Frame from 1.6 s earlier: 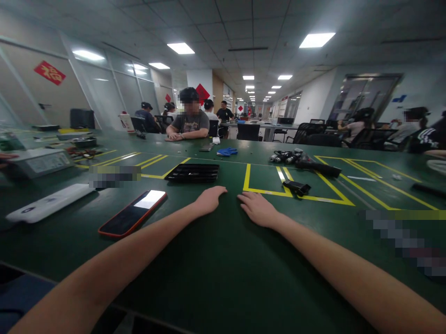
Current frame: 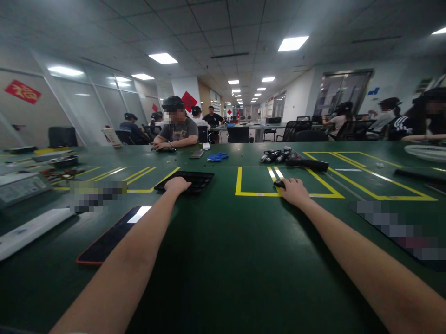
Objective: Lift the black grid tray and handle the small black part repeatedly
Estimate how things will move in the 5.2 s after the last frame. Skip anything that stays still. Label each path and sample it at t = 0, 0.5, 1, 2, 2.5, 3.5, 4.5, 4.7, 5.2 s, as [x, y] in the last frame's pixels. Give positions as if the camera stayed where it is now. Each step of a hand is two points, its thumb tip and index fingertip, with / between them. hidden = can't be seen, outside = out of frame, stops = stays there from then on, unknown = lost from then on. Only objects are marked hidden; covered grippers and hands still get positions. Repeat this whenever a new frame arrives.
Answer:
black grid tray: [188, 182] [235, 190] [242, 196] [242, 196] [242, 196] [242, 197] [182, 185] stops
small black part: [280, 185] [252, 194] hidden hidden hidden hidden [290, 187] [290, 187] [286, 184]
left hand: [191, 185]/[184, 186] [231, 191]/[226, 190] [221, 193]/[222, 190] [228, 191]/[225, 199] [227, 198]/[227, 202] [234, 205]/[229, 197] [212, 196]/[223, 190] [220, 197]/[225, 193] [255, 237]/[259, 225]
right hand: [282, 188]/[281, 182] [240, 199]/[237, 190] [239, 206]/[233, 202] [240, 205]/[232, 203] [240, 206]/[234, 205] [238, 207]/[230, 202] [242, 202]/[243, 188] [230, 208]/[229, 203] [289, 187]/[289, 181]

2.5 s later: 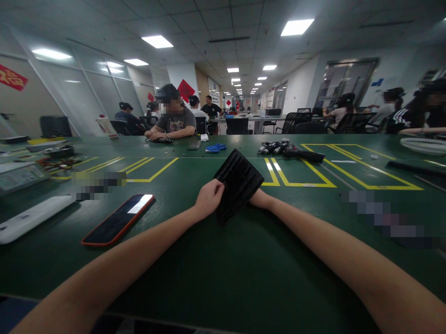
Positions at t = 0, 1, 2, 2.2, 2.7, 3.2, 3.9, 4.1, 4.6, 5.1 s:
black grid tray: [238, 184] [238, 184] [179, 173] [179, 173] [179, 173] [179, 173] [183, 173] [197, 175] [228, 182] [233, 183]
small black part: hidden hidden [284, 175] [284, 175] [281, 173] [281, 173] [279, 172] [263, 175] [241, 186] hidden
left hand: [223, 186]/[223, 189] [230, 192]/[225, 184] [209, 184]/[219, 179] [216, 185]/[221, 181] [248, 220]/[253, 210] [214, 189]/[214, 191] [182, 175]/[176, 179] [195, 176]/[188, 179] [226, 184]/[225, 182] [204, 184]/[205, 177]
right hand: [236, 193]/[230, 192] [234, 194]/[226, 190] [237, 189]/[239, 177] [226, 195]/[225, 191] [283, 176]/[284, 171] [282, 176]/[283, 171] [278, 175]/[282, 172] [262, 179]/[265, 173] [235, 194]/[230, 183] [233, 193]/[225, 184]

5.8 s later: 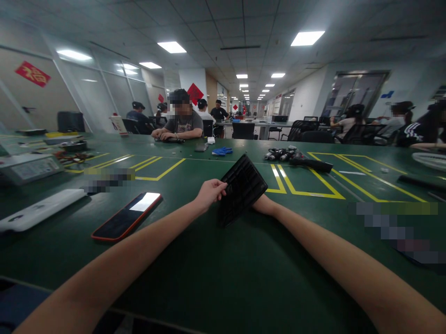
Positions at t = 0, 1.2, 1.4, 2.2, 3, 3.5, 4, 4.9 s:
black grid tray: [241, 188] [242, 188] [241, 187] [241, 187] [227, 176] [212, 170] [188, 173] [186, 173]
small black part: hidden hidden hidden hidden hidden [234, 178] [282, 178] [283, 180]
left hand: [228, 184]/[225, 189] [223, 184]/[223, 184] [219, 183]/[217, 183] [228, 196]/[227, 186] [221, 181]/[213, 172] [207, 174]/[200, 172] [188, 169]/[182, 171] [255, 229]/[259, 218]

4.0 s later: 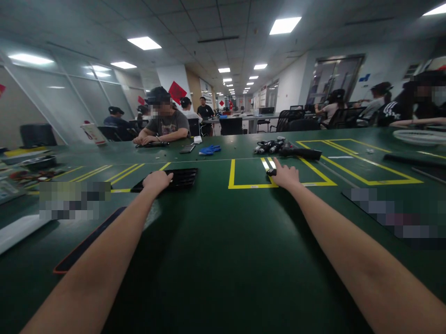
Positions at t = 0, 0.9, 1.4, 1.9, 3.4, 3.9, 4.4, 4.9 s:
black grid tray: [169, 180] [165, 182] [165, 182] [171, 182] [229, 190] stops
left hand: [171, 175]/[165, 178] [248, 235]/[251, 221] [207, 193]/[205, 194] [172, 177]/[165, 181] unknown
right hand: [271, 173]/[276, 158] [273, 178]/[273, 172] [272, 178]/[272, 173] [272, 178]/[271, 172] [233, 198]/[225, 196] [232, 199]/[226, 198] stops

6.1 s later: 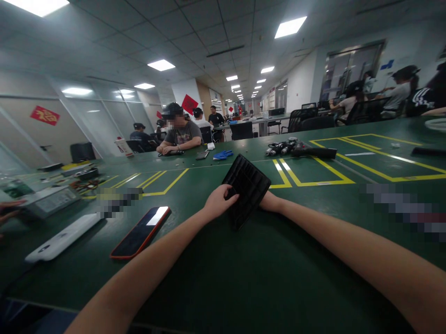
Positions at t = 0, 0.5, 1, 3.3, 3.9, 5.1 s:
black grid tray: [245, 190] [193, 179] [181, 186] hidden [232, 187] [242, 199]
small black part: hidden [283, 171] [301, 175] [282, 176] [249, 192] hidden
left hand: [237, 196]/[233, 190] [196, 182]/[186, 187] [199, 181]/[202, 174] unknown
right hand: [245, 199]/[238, 199] [283, 175]/[280, 167] [267, 182]/[267, 171] [282, 179]/[282, 172] [247, 200]/[244, 187] [245, 206]/[237, 203]

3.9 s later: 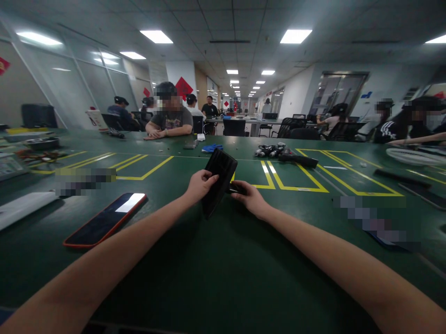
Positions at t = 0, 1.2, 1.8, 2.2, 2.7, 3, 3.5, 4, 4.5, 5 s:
black grid tray: [219, 182] [227, 195] [227, 195] [228, 196] [227, 195] [228, 196] [228, 196] [228, 195] [195, 172] [178, 170]
small black part: [236, 188] hidden hidden hidden hidden hidden hidden hidden [266, 175] [282, 182]
left hand: [218, 175]/[213, 178] [195, 190]/[195, 182] [208, 190]/[211, 188] [212, 186]/[212, 193] [210, 197]/[214, 197] [212, 198]/[216, 196] [215, 191]/[212, 196] [221, 201]/[218, 192] [197, 174]/[186, 176] [190, 172]/[193, 168]
right hand: [232, 196]/[231, 183] [229, 202]/[222, 198] [229, 202]/[221, 196] [229, 201]/[220, 196] [230, 201]/[224, 202] [229, 202]/[223, 202] [229, 202]/[221, 199] [227, 203]/[220, 198] [265, 178]/[266, 167] [254, 185]/[254, 174]

